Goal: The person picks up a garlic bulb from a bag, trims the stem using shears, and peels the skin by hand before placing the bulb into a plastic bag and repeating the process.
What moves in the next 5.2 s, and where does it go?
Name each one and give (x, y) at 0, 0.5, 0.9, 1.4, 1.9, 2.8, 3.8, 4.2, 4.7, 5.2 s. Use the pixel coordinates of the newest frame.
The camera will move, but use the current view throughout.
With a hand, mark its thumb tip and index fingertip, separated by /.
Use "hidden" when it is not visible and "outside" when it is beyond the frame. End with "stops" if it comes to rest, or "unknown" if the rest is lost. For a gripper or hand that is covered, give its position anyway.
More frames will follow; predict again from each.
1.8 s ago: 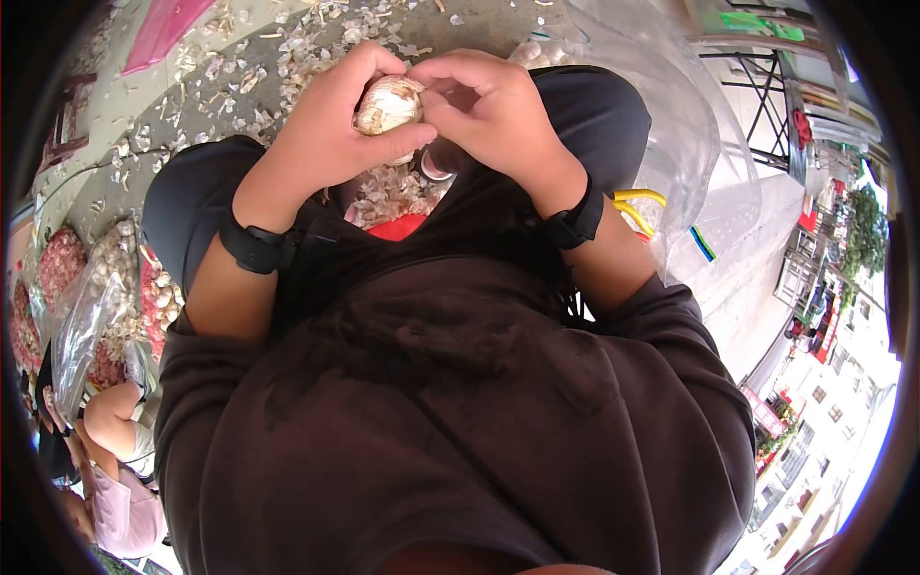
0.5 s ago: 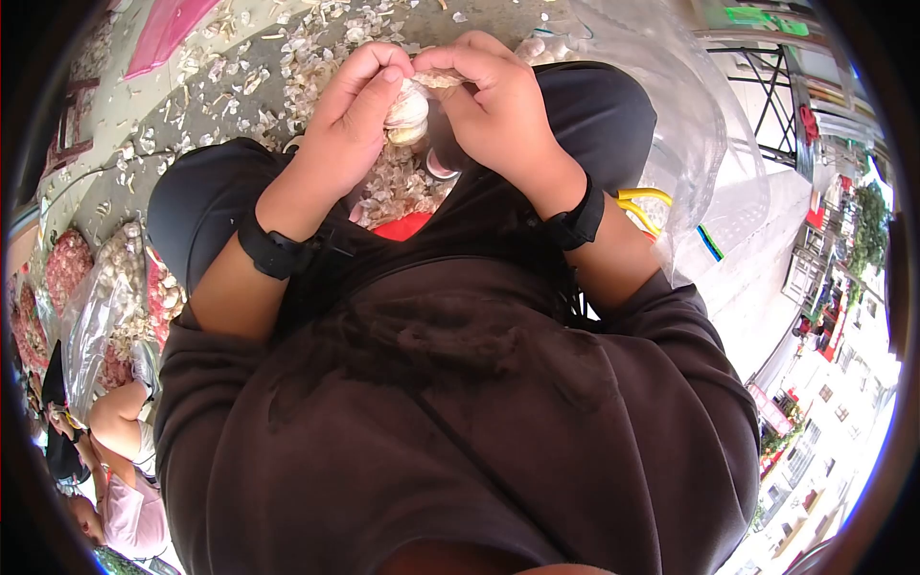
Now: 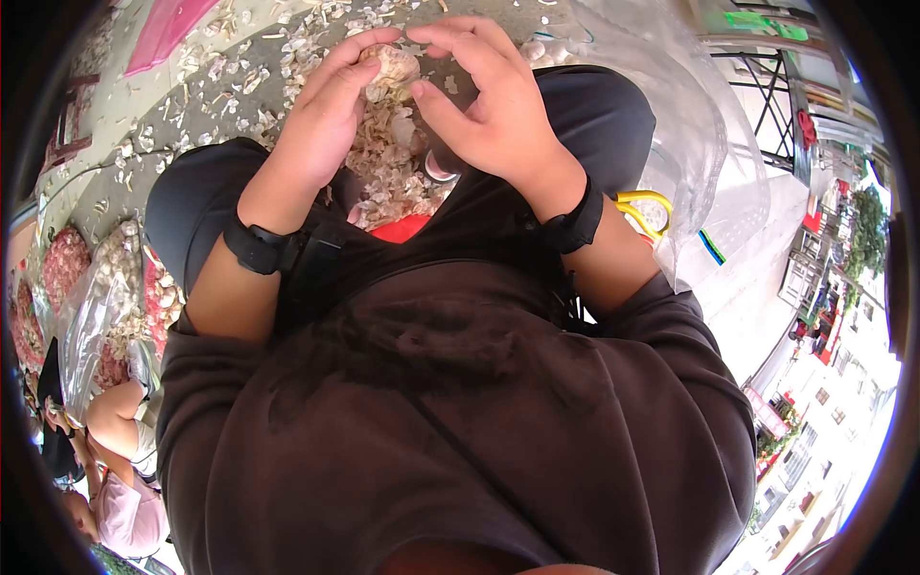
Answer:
white garlic bulb: (388, 69) (395, 94) (395, 104) (393, 102) (398, 106) (402, 112) (395, 114) (391, 124) (391, 93) (402, 102)
left hand: (369, 51)/(399, 31) (416, 94)/(414, 58) (421, 109)/(411, 70) (363, 71)/(413, 60) (361, 61)/(414, 61) (378, 59)/(418, 66) (375, 51)/(412, 68) (368, 46)/(424, 63) (375, 50)/(404, 51) (422, 86)/(418, 70)
right hand: (427, 93)/(412, 50) (437, 94)/(426, 77) (437, 100)/(433, 87) (420, 102)/(418, 84) (425, 103)/(424, 90) (429, 110)/(425, 95) (421, 114)/(425, 108) (442, 84)/(445, 72) (419, 102)/(418, 94) (427, 113)/(433, 108)

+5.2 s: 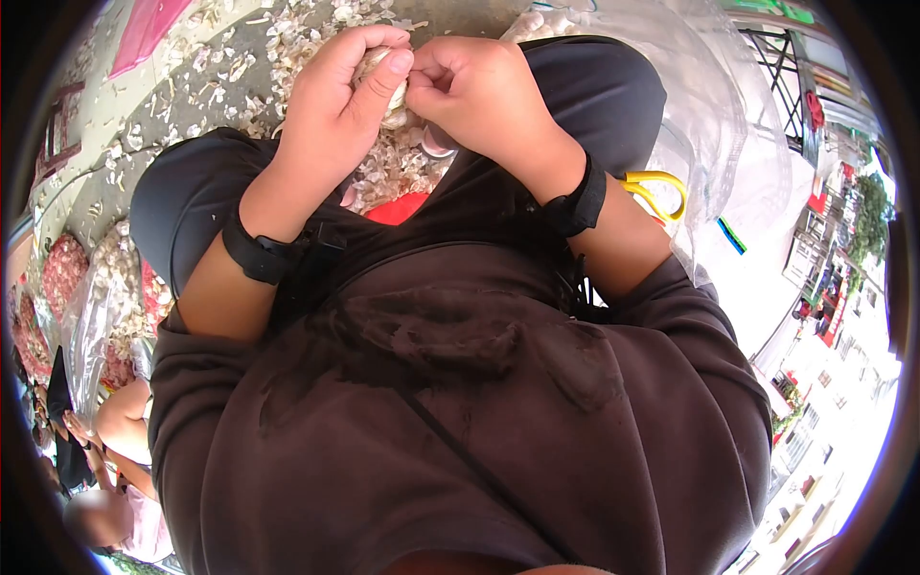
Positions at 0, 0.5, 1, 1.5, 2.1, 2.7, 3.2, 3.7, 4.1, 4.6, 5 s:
white garlic bulb: (384, 78) (373, 83) (379, 82) (359, 72) (363, 62) (375, 67) (378, 65) (368, 62) (372, 71) (382, 81) (389, 80)
left hand: (405, 59)/(402, 42) (383, 50)/(391, 31) (378, 52)/(387, 20) (317, 11)/(364, 1) (394, 51)/(393, 40) (406, 83)/(395, 27) (405, 98)/(391, 37) (405, 92)/(389, 38) (402, 101)/(389, 47) (409, 110)/(401, 56) (417, 112)/(409, 58)
right hand: (413, 88)/(420, 82) (398, 84)/(399, 79) (408, 88)/(421, 82) (395, 74)/(398, 63) (404, 66)/(417, 65) (429, 43)/(439, 32) (418, 68)/(422, 62) (411, 66)/(413, 50) (413, 70)/(402, 57) (422, 79)/(419, 68) (426, 74)/(432, 65)

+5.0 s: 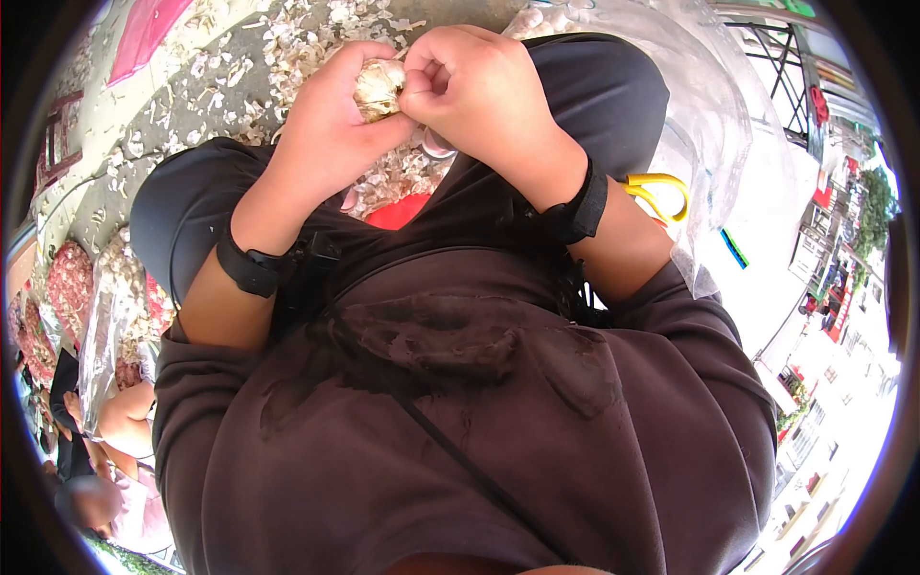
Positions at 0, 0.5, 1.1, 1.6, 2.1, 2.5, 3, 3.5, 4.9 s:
white garlic bulb: (379, 88) (375, 85) (398, 89) (379, 65) (399, 84) (393, 91) (401, 88) (399, 63) (399, 53)
left hand: (408, 120)/(399, 64) (411, 119)/(404, 51) (396, 83)/(409, 51) (346, 62)/(383, 34) (371, 82)/(395, 82) (368, 82)/(367, 96) (358, 65)/(379, 68) (367, 67)/(362, 18) (340, 40)/(359, 21)
right hand: (417, 80)/(422, 71) (435, 50)/(435, 48) (416, 42)/(412, 47) (359, 119)/(389, 34) (383, 118)/(393, 59) (395, 112)/(380, 61) (398, 108)/(380, 52) (390, 94)/(393, 32) (428, 54)/(409, 22)

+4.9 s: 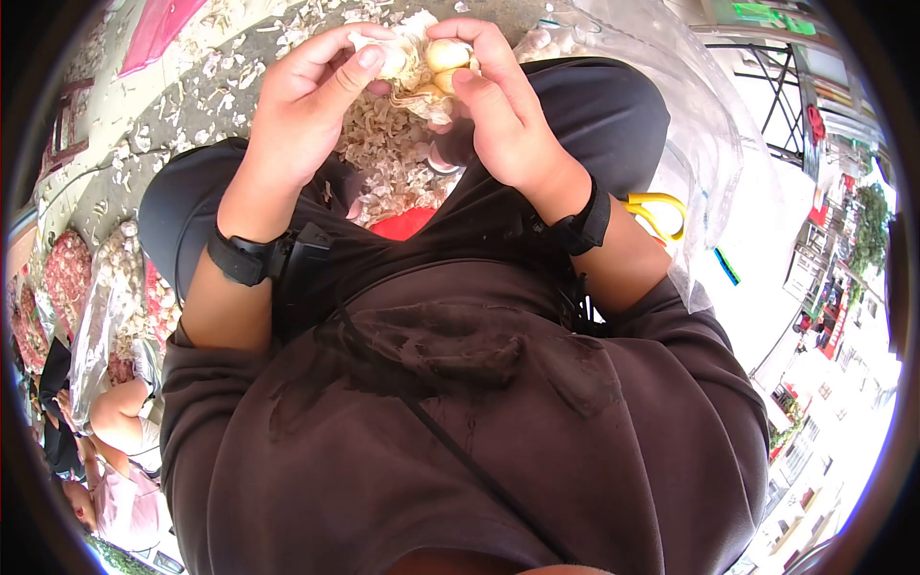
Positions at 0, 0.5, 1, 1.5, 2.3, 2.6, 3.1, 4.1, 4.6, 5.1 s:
white garlic bulb: (425, 69) (413, 82) (401, 79) (411, 73) (412, 81) (432, 88) (409, 100) (391, 84) (410, 143) (405, 115)
left hand: (372, 52)/(389, 35) (390, 79)/(403, 53) (410, 93)/(407, 61) (426, 75)/(416, 53) (425, 104)/(424, 127) (431, 124)/(420, 162) (414, 90)/(422, 93) (408, 100)/(421, 87) (412, 120)/(422, 145) (411, 101)/(410, 121)
right hand: (453, 72)/(436, 41) (440, 94)/(417, 51) (403, 101)/(411, 54) (423, 66)/(420, 41) (404, 86)/(407, 54) (438, 49)/(411, 65) (418, 76)/(403, 76) (398, 72)/(389, 60) (391, 81)/(384, 100) (403, 60)/(413, 47)

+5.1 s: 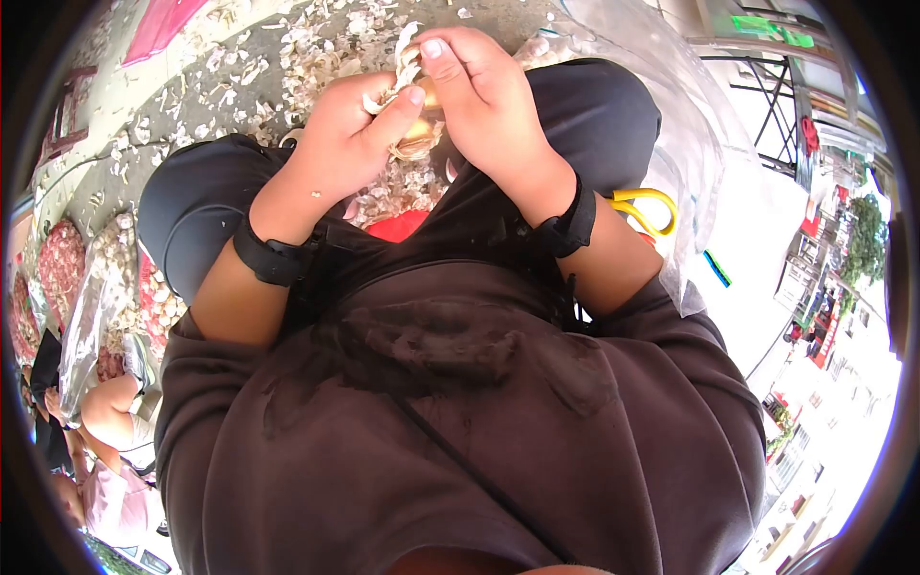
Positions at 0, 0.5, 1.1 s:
white garlic bulb: (414, 112) (375, 109) (383, 57)
left hand: (421, 99)/(417, 119) (371, 71)/(405, 94) (376, 48)/(385, 43)
right hand: (416, 59)/(425, 48) (396, 81)/(429, 81) (366, 97)/(381, 75)

